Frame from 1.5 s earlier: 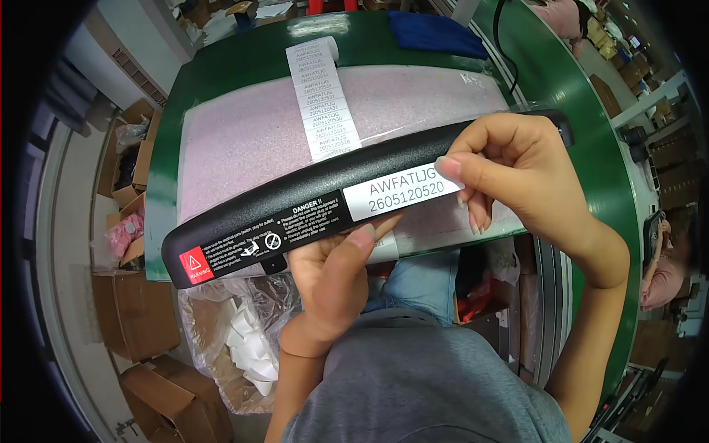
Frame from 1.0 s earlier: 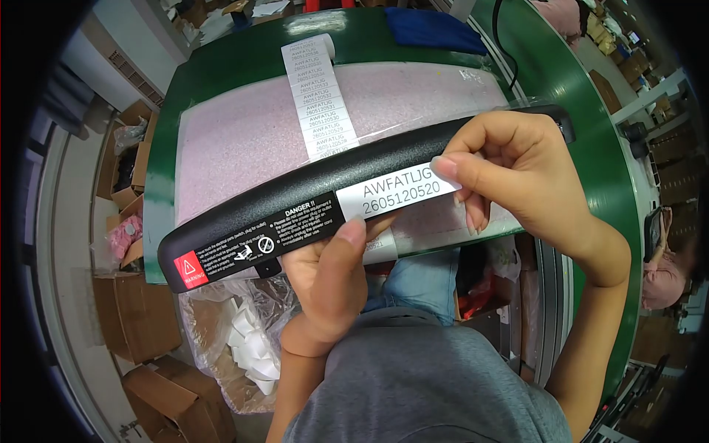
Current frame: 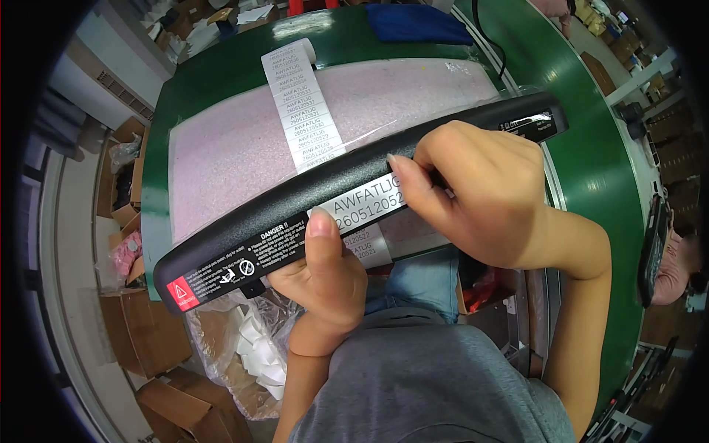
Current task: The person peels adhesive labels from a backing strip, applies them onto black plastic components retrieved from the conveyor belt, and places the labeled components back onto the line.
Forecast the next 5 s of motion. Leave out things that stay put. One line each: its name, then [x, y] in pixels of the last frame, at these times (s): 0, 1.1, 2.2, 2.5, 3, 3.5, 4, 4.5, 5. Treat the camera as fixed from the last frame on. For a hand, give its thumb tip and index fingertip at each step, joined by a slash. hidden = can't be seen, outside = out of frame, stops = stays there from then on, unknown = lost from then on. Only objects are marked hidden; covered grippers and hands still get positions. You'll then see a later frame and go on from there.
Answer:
long black plastic housing: [354, 190] [352, 179] [644, 186] [620, 193] [621, 198] [668, 214] stops
white serial label ending 520: [366, 203] [352, 197] hidden hidden hidden hidden hidden hidden hidden
white label backing strip: [311, 133] [311, 133] [311, 133] [303, 158] [315, 139] [352, 105] [371, 98] [385, 102] [399, 104]
white serial label ending 521: hidden hidden hidden hidden [361, 194] [363, 133] [366, 134] [374, 132] [388, 139]
left hand: [316, 218]/[318, 193] [264, 241]/[300, 194] [356, 270]/[356, 225] [351, 257]/[353, 225] [351, 204]/[355, 182] [368, 149]/[367, 127] [367, 144]/[366, 128] [369, 154]/[368, 118] [372, 167]/[370, 125]
right hand: [406, 164]/[433, 168] [384, 235]/[329, 181] [640, 245]/[649, 241] [619, 234]/[625, 234] [604, 175]/[619, 164] [378, 135]/[373, 120] [391, 137]/[385, 127] [401, 137]/[400, 129] [406, 148]/[409, 139]

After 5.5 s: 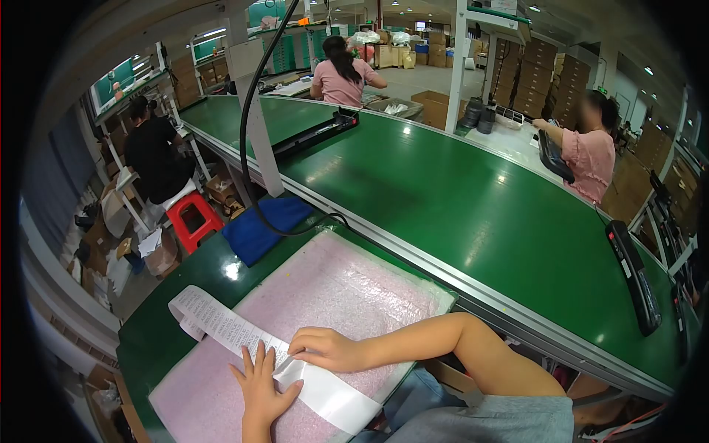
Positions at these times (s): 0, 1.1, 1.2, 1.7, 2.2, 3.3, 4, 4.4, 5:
white label backing strip: [273, 354] [274, 357] [274, 356] [272, 358] [266, 369] [264, 377] stops
white serial label ending 521: [284, 362] [276, 357] [274, 356] [276, 349] [277, 343] [274, 337] [275, 337] [271, 338] [279, 300]
left hand: [303, 386]/[270, 354] [308, 390]/[272, 355] [308, 390]/[272, 356] [309, 394]/[271, 357] [296, 383]/[269, 357] [268, 372]/[264, 362] stops
right hand: [299, 358]/[294, 352] [302, 355]/[295, 349] [301, 354]/[296, 349] [300, 351]/[294, 345] [299, 343]/[291, 334] [298, 337]/[289, 325] [299, 337]/[291, 328] [298, 339]/[290, 335] [317, 306]/[310, 297]

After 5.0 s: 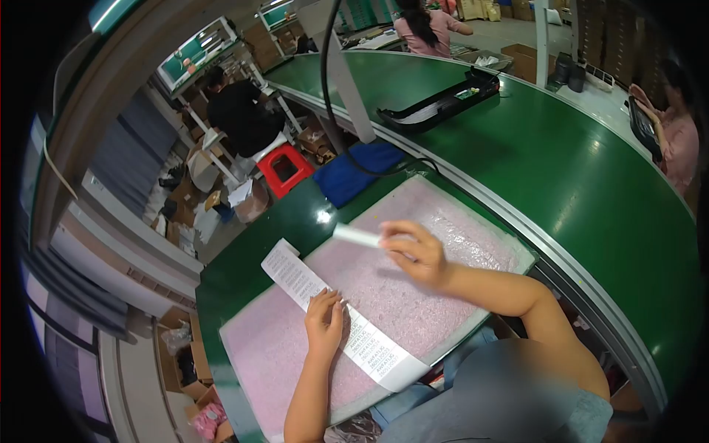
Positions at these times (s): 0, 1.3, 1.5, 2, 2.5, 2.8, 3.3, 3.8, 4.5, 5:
white serial label ending 521: [360, 236] [536, 137] [566, 134] [584, 144] [659, 150] [592, 169] [356, 232] [380, 334] [328, 391] [326, 389]
long black plastic housing: [443, 107] [513, 131] [529, 144] [542, 153] [553, 140] [365, 266] [308, 369] [305, 399] stops
left hand: [337, 306]/[339, 301] [335, 299]/[335, 296] [333, 299]/[333, 296] [315, 306]/[314, 302] [427, 338]/[413, 284] [338, 383]/[326, 336] [314, 397]/[315, 374] [320, 406]/[332, 387] stops
right hand: [397, 245]/[391, 235] [536, 150]/[541, 141] [558, 162]/[567, 145] [579, 175]/[588, 145] [668, 223]/[689, 208] [556, 201]/[569, 194] [403, 253]/[369, 265] [418, 346]/[396, 324] [338, 374]/[341, 374] unknown

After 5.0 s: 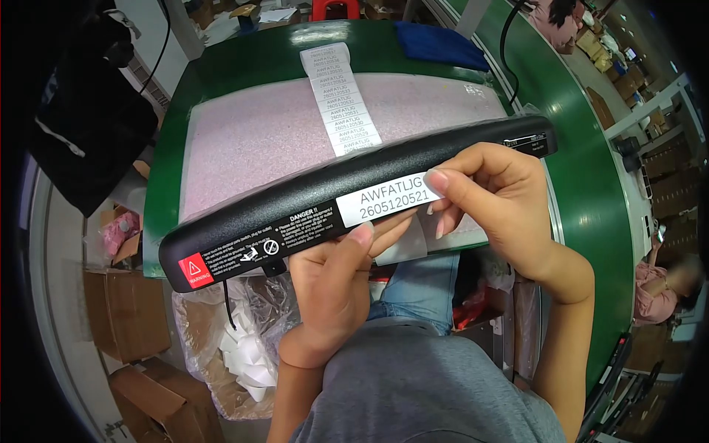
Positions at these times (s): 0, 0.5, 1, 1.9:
white serial label ending 521: [388, 197] [385, 194] [383, 191] [388, 183]
long black plastic housing: [357, 195] [353, 189] [369, 184] [374, 174]
left hand: [362, 228]/[394, 209] [352, 210]/[383, 191] [349, 198]/[366, 182] [340, 199]/[347, 169]

